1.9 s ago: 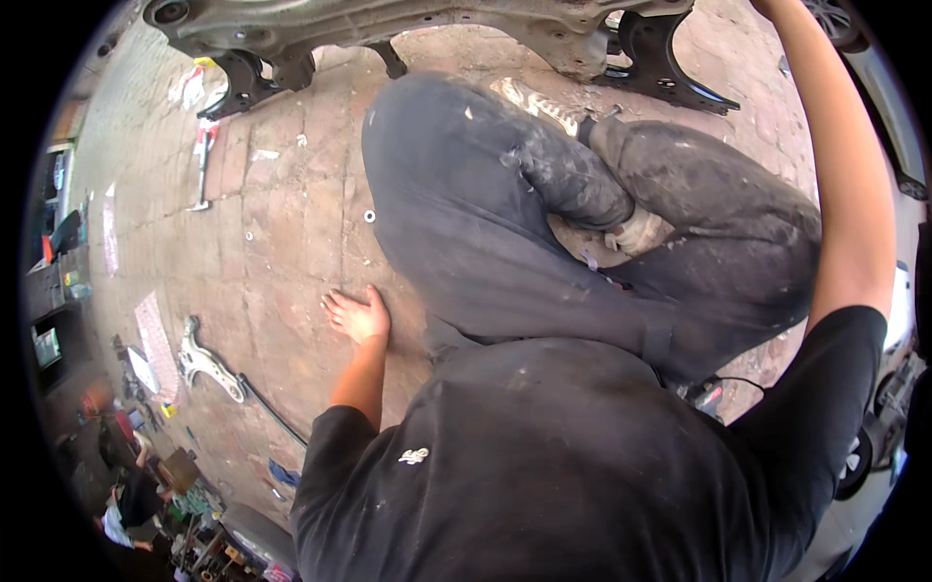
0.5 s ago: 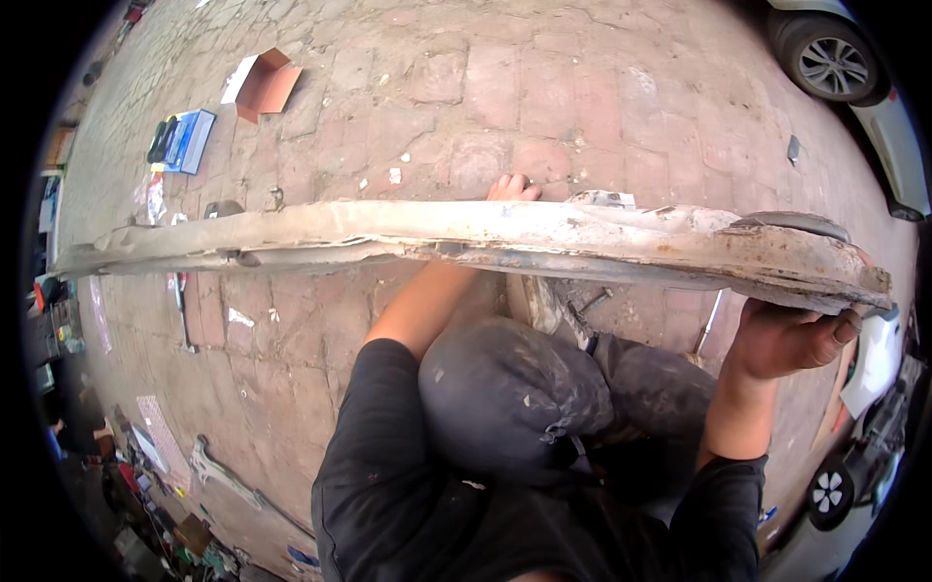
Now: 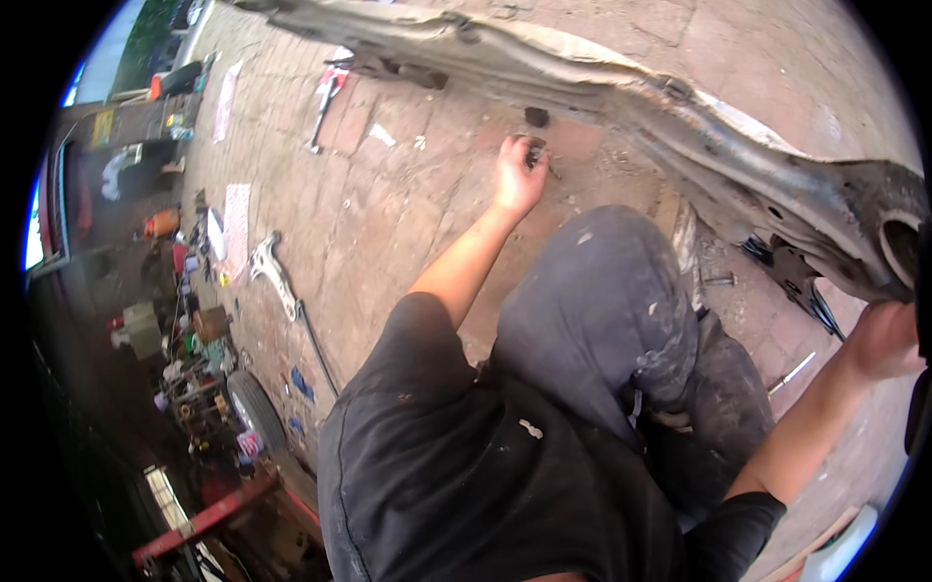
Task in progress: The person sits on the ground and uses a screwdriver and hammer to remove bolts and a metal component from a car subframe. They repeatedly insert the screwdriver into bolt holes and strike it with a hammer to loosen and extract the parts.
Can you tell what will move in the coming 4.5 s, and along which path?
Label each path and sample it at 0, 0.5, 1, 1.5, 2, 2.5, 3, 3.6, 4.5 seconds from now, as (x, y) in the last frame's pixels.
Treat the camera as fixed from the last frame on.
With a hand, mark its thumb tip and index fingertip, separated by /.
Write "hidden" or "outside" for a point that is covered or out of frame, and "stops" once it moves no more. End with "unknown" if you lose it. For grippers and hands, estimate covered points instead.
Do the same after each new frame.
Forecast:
metal car subframe: (684, 139) (687, 130) (760, 214) (730, 216) (700, 179) (747, 206) (708, 158) (690, 153) (726, 179)
long steel hex bolt: (718, 279) hidden hidden hidden hidden (784, 334) (804, 306) (828, 291) (823, 269)
steel bolt with nut: (534, 153) (528, 184) hidden hidden hidden hidden hidden hidden hidden
left hand: (546, 155)/(539, 144) (515, 162)/(505, 152) (731, 318)/(735, 302) (712, 242)/(710, 229) (737, 280)/(740, 269) (759, 348)/(775, 327) (787, 313)/(800, 288) (806, 303)/(815, 289) (826, 273)/(798, 243)

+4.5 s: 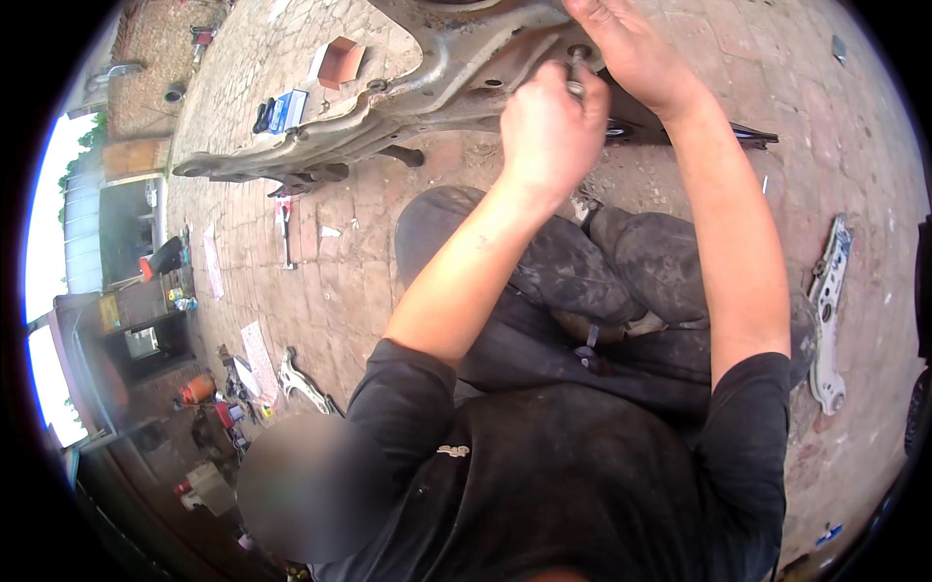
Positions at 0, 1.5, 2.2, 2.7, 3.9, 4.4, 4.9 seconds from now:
metal car subframe: (408, 105) (399, 112) (400, 110) (372, 113) (359, 147) (357, 136) (426, 104)
long steel hex bolt: (577, 76) (590, 84) (581, 84) (581, 84) (585, 93) (635, 103) (644, 179)
left hand: (597, 76)/(562, 85) (619, 89)/(605, 109) (524, 70)/(485, 46) outside outside outside outside
right hand: outside (574, 6)/outside (577, 12)/outside (569, 32)/outside (612, 97)/(618, 115) (632, 104)/(637, 116) (650, 197)/(659, 187)

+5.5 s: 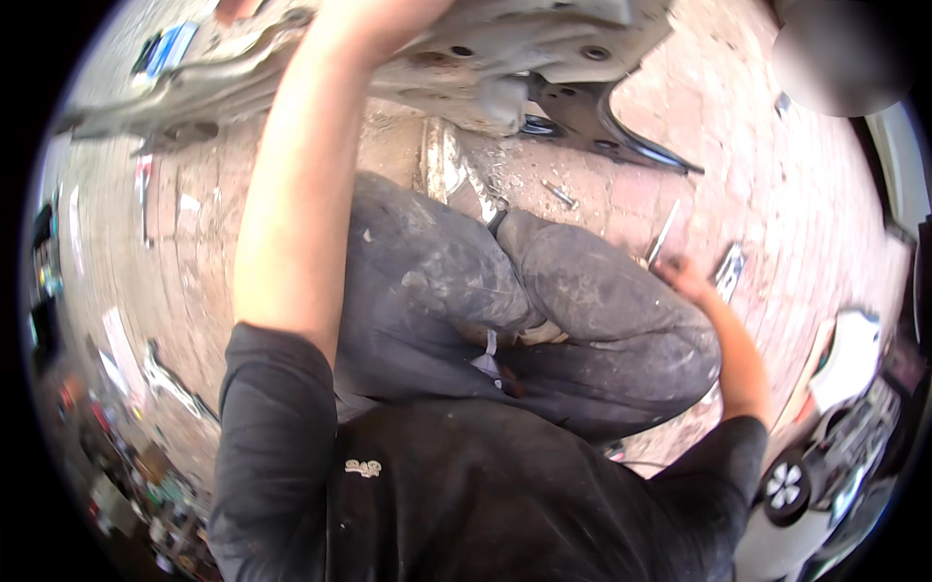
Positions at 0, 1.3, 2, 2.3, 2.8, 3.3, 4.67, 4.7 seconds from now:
metal car subframe: (284, 65) (467, 52) (440, 71) (451, 67) (452, 69) (480, 63) (266, 109) (265, 106)
metal-handled screwdriver: (660, 240) (644, 171) (632, 155) (619, 118) (600, 112) (598, 121) (626, 115) (629, 111)
right hand: (655, 264)/(666, 269) (645, 204)/(610, 196) (638, 175)/(598, 169) (624, 133)/(587, 134) (562, 123)/(555, 124) (554, 136)/(553, 137) (574, 157)/(576, 142) (591, 156)/(590, 139)

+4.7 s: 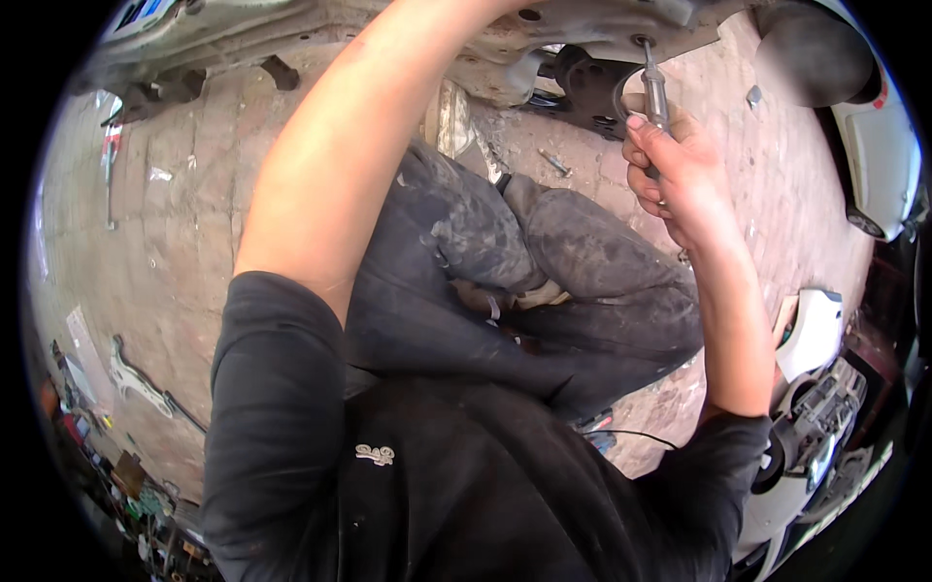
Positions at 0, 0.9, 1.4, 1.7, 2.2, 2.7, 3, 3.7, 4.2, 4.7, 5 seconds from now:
metal car subframe: (328, 22) (342, 31) (341, 28) (344, 27) (347, 25) (367, 5) (374, 11) (359, 14) (361, 23) outside (264, 20)
metal-handled screwdriver: (655, 93) (637, 109) (638, 109) (638, 113) (647, 110) (766, 188) (712, 140) (680, 110) (679, 115) (607, 155) (622, 221)
left hand: outside outside outside outside outside outside outside outside outside outside (669, 7)/outside
right hand: (632, 124)/(627, 111) (598, 122)/(597, 117) (614, 122)/(605, 113) (606, 119)/(597, 112) (618, 120)/(611, 118) (599, 112)/(596, 106) (604, 111)/(605, 106) (636, 123)/(626, 116) (631, 118)/(629, 121) (607, 119)/(602, 105) (620, 117)/(609, 110)

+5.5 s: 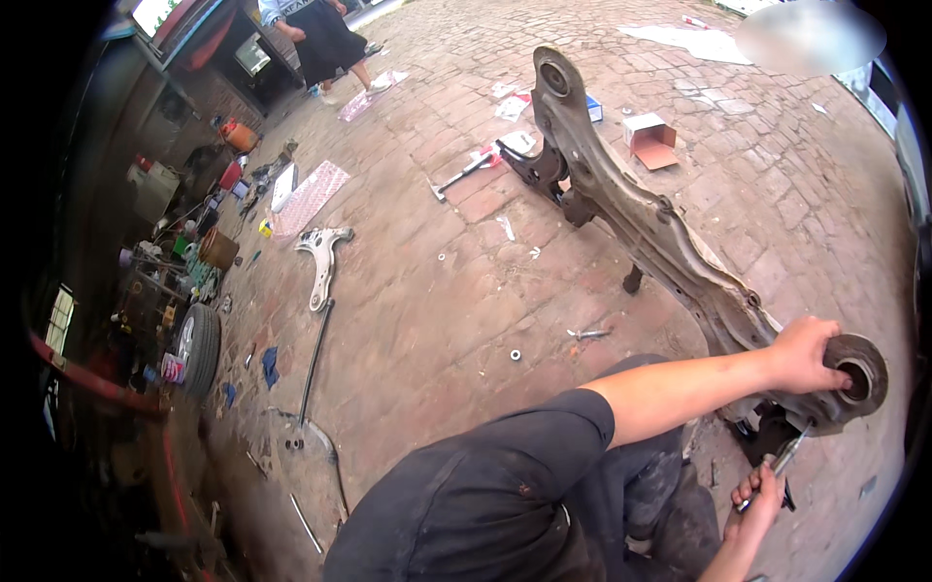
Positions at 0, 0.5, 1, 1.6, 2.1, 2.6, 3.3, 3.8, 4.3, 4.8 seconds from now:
metal car subframe: (673, 255) (690, 269) (708, 282) (755, 341) (764, 338) (758, 330) (732, 330) (725, 322) (726, 322) (758, 331)
long steel hex bolt: (714, 474) (714, 474) (714, 474) (714, 474) (714, 474) (716, 470) (802, 428) (806, 424) (810, 424) (803, 432)
metal-handled screwdriver: (781, 461) (752, 493) (768, 524) (741, 535) (735, 523) (729, 511) stops
left hand: (838, 386)/(831, 351) (837, 377)/(837, 346) (837, 380)/(843, 346) (849, 365)/(852, 337) (856, 364)/(854, 334) (851, 370)/(857, 340) (853, 380)/(854, 351) (852, 374)/(850, 343) (870, 386)/(858, 363) (860, 375)/(857, 346)
right hand: (768, 463)/(767, 458) (735, 506)/(737, 506) (754, 531)/(751, 538) (730, 552)/(735, 551) (724, 488)/(735, 479) (700, 481)/(706, 474) (794, 434)/(782, 436) (801, 428)/(791, 429) (810, 427)/(800, 426) (799, 430)/(788, 443)

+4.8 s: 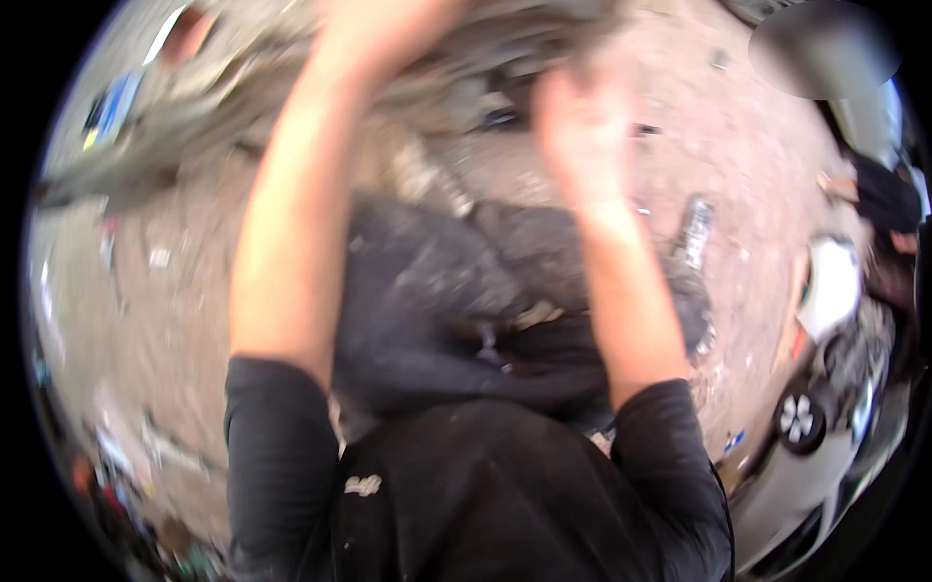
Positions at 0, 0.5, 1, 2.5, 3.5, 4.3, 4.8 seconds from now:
metal car subframe: (277, 95) (311, 91) (315, 88) (292, 97) (331, 88) (346, 72) (349, 88)
long steel hex bolt: (538, 80) (542, 94) (530, 94) (519, 96) (548, 95) (563, 106) (522, 92)
left hand: outside outside outside outside outside (450, 33)/(468, 5) (481, 39)/(487, 25)
right hand: (538, 78)/(543, 100) (499, 86)/(493, 84) (480, 95)/(488, 72) (469, 88)/(481, 66) (503, 94)/(511, 103) (511, 88)/(561, 38) (531, 84)/(572, 47)

